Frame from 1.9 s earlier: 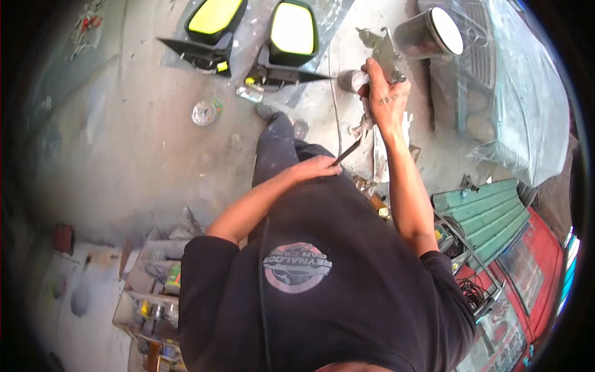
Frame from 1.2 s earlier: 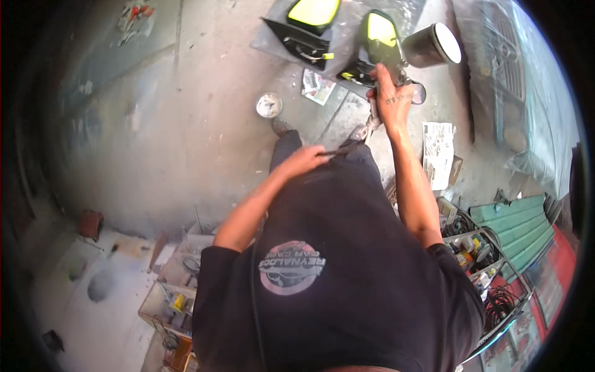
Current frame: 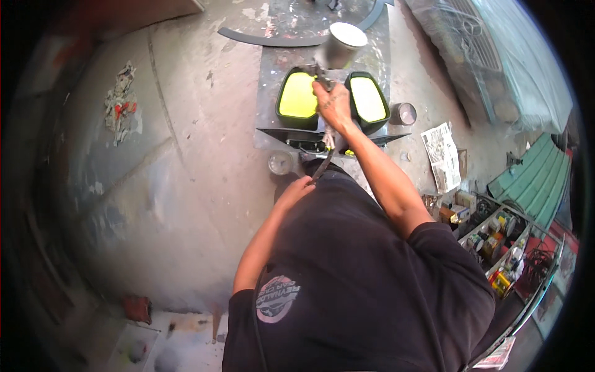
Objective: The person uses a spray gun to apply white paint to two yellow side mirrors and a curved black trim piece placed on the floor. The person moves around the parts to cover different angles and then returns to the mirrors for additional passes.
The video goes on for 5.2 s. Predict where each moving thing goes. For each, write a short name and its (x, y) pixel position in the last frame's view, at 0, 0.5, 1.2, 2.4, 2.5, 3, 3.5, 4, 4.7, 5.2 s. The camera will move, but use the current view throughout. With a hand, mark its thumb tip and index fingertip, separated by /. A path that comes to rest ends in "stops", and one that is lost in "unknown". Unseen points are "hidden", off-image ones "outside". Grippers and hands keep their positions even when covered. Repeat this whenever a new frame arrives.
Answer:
metal spray gun with paint cup: (329, 67) (346, 82) (382, 87) (313, 90) (312, 91) (232, 82) (255, 90) (190, 67) (227, 99) (235, 99)
black air hose: (323, 166) (312, 170) (312, 168) (290, 182) (286, 182) (226, 168) (221, 160) (199, 145) (217, 152) (224, 151)
left hand: (313, 186)/(312, 183) (301, 190)/(301, 187) (298, 189)/(301, 184) (278, 202)/(278, 201) (276, 202)/(276, 201) (230, 190)/(236, 190) (223, 178)/(228, 179) (213, 162)/(219, 164) (164, 174)/(170, 154) (153, 165)/(166, 145)
right hand: (314, 84)/(318, 89) (327, 90)/(328, 95) (368, 86)/(360, 92) (303, 103)/(303, 106) (304, 103)/(304, 106) (223, 95)/(230, 96) (235, 95)/(242, 98) (183, 80)/(191, 78) (216, 106)/(226, 103) (223, 104)/(233, 103)

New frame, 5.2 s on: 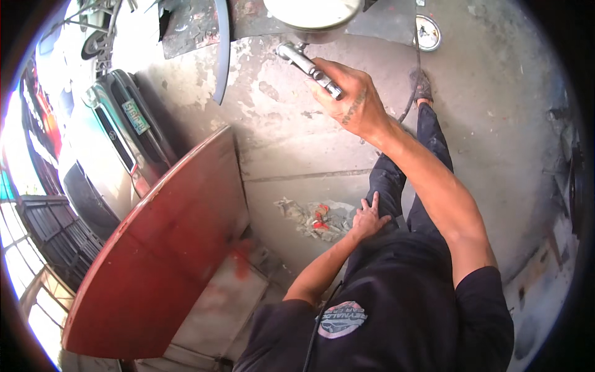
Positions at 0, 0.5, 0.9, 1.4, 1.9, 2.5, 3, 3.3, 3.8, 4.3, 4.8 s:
metal spray gun with paint cup: (305, 60) (251, 142) (250, 116) (212, 98) (214, 127) (232, 7) (233, 120) (240, 21) (265, 70) (291, 4) (273, 112)
black air hose: (412, 100) (388, 144) (361, 132) (321, 165) (283, 135) (366, 121) (335, 118) (391, 119) (388, 137) (381, 117) (401, 127)
left hand: (389, 219)/(374, 192) (395, 207)/(380, 188) (369, 193)/(365, 184) (326, 193)/(330, 188) (320, 187)/(325, 180) (324, 184)/(329, 178) (322, 185)/(327, 177) (330, 188)/(335, 182) (336, 196)/(341, 190) (334, 204)/(339, 197) (329, 205)/(333, 198)
right hand: (312, 85)/(313, 65) (274, 158)/(267, 139) (263, 142)/(267, 128) (227, 122)/(244, 109) (227, 144)/(238, 130) (238, 44)/(261, 27) (247, 139)/(265, 126) (249, 47)/(274, 37) (277, 92)/(294, 79) (285, 34)/(301, 31) (283, 133)/(284, 114)

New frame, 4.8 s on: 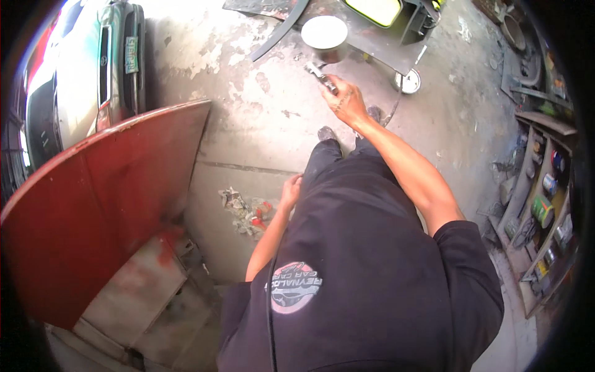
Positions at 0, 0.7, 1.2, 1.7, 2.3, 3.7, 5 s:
metal spray gun with paint cup: (320, 73) (304, 76) (360, 45) outside outside outside outside
black air hose: (394, 107) (376, 116) (423, 85) (412, 71) (432, 52) (503, 39) (495, 58)
left hand: (300, 178)/(303, 175) (287, 182)/(290, 178) (311, 166)/(313, 163) (356, 186)/(355, 186) (367, 144)/(367, 141) (430, 129)/(427, 126) (398, 129)/(395, 126)
right hand: (322, 87)/(324, 78) (307, 90)/(313, 84) (357, 60)/(361, 61) outside/(376, 3) outside outside (429, 10)/(428, 9)

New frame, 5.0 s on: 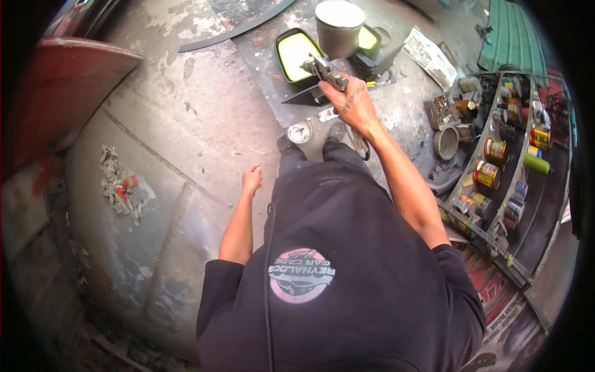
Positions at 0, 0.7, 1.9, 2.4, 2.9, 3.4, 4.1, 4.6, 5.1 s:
metal spray gun with paint cup: (325, 68) (344, 57) (346, 33) (405, 33) (390, 33) (376, 33) (363, 27) (394, 53) (391, 50)
black air hose: (366, 151) (390, 139) (413, 107) (390, 131) (402, 125) (392, 117) (332, 107) (328, 122) (327, 127)
left hand: (259, 168)/(260, 164) (262, 169)/(261, 166) (301, 171)/(300, 169) (245, 165)/(245, 163) (268, 159)/(269, 157) (262, 160)/(264, 158) (203, 117)/(206, 118) (210, 115)/(214, 117) (200, 121)/(204, 121)
right hand: (324, 84)/(329, 83) (347, 73)/(351, 72) (352, 48)/(351, 43) (392, 42)/(392, 46) (385, 40)/(385, 46) (374, 41)/(374, 44) (350, 30)/(353, 39) (375, 51)/(380, 62) (372, 51)/(376, 59)

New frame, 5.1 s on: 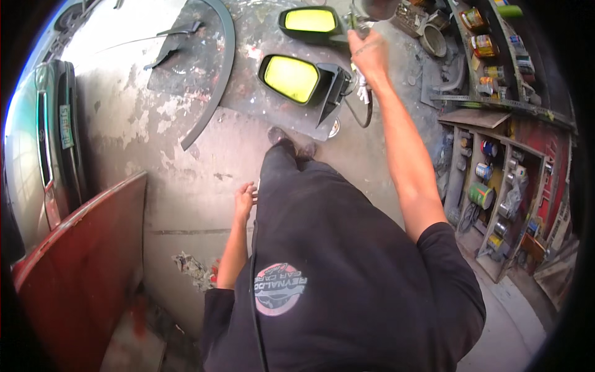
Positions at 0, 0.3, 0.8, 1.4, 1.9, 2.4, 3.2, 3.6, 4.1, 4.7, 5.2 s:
metal spray gun with paint cup: (361, 20) (377, 74) (336, 161) (289, 119) (321, 137) (289, 121) (325, 108) (335, 89) (349, 101) (309, 90) (332, 88)
black air hose: (365, 123) (362, 144) (306, 169) (293, 162) (282, 156) hidden hidden hidden hidden hidden hidden
left hand: (250, 186)/(252, 182) (249, 177)/(250, 172) (239, 151)/(242, 147) (217, 151)/(221, 149) (206, 149)/(209, 149) (204, 150)/(207, 149) (204, 151)/(208, 151) (201, 146)/(204, 146) (201, 146)/(205, 146) (197, 146)/(201, 146) (192, 148)/(196, 147)
right hand: (348, 34)/(354, 36) (366, 83)/(370, 91) (319, 171)/(320, 172) (274, 131)/(280, 133) (300, 138)/(303, 141) (277, 131)/(287, 124) (305, 119)/(309, 121) (315, 96)/(320, 100) (333, 99)/(332, 106) (297, 98)/(300, 102) (316, 92)/(320, 96)

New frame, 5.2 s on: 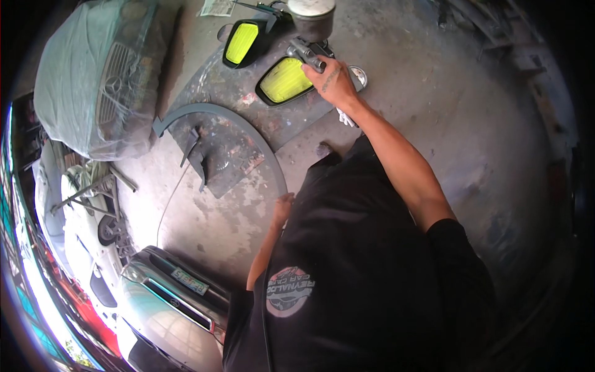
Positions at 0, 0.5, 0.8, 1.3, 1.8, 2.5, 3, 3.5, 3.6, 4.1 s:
metal spray gun with paint cup: (309, 51) (328, 42) (323, 42) (332, 31) (304, 41) (302, 46) (301, 43) (300, 65) (291, 74) (316, 44)
left hand: (292, 198)/(294, 194) (295, 176)/(297, 172) (306, 167)/(307, 165) (308, 162)/(309, 161) (292, 162)/(294, 158) (290, 161)/(294, 158) (289, 161)/(293, 158) (286, 166)/(290, 164) stops
right hand: (305, 66)/(312, 65) (323, 55)/(327, 55) (323, 54)/(325, 54) (330, 40)/(333, 41) (301, 54)/(313, 50) (299, 58)/(309, 55) (295, 55)/(307, 52) (299, 77)/(307, 74) (293, 86)/(300, 84) (309, 59)/(318, 57)

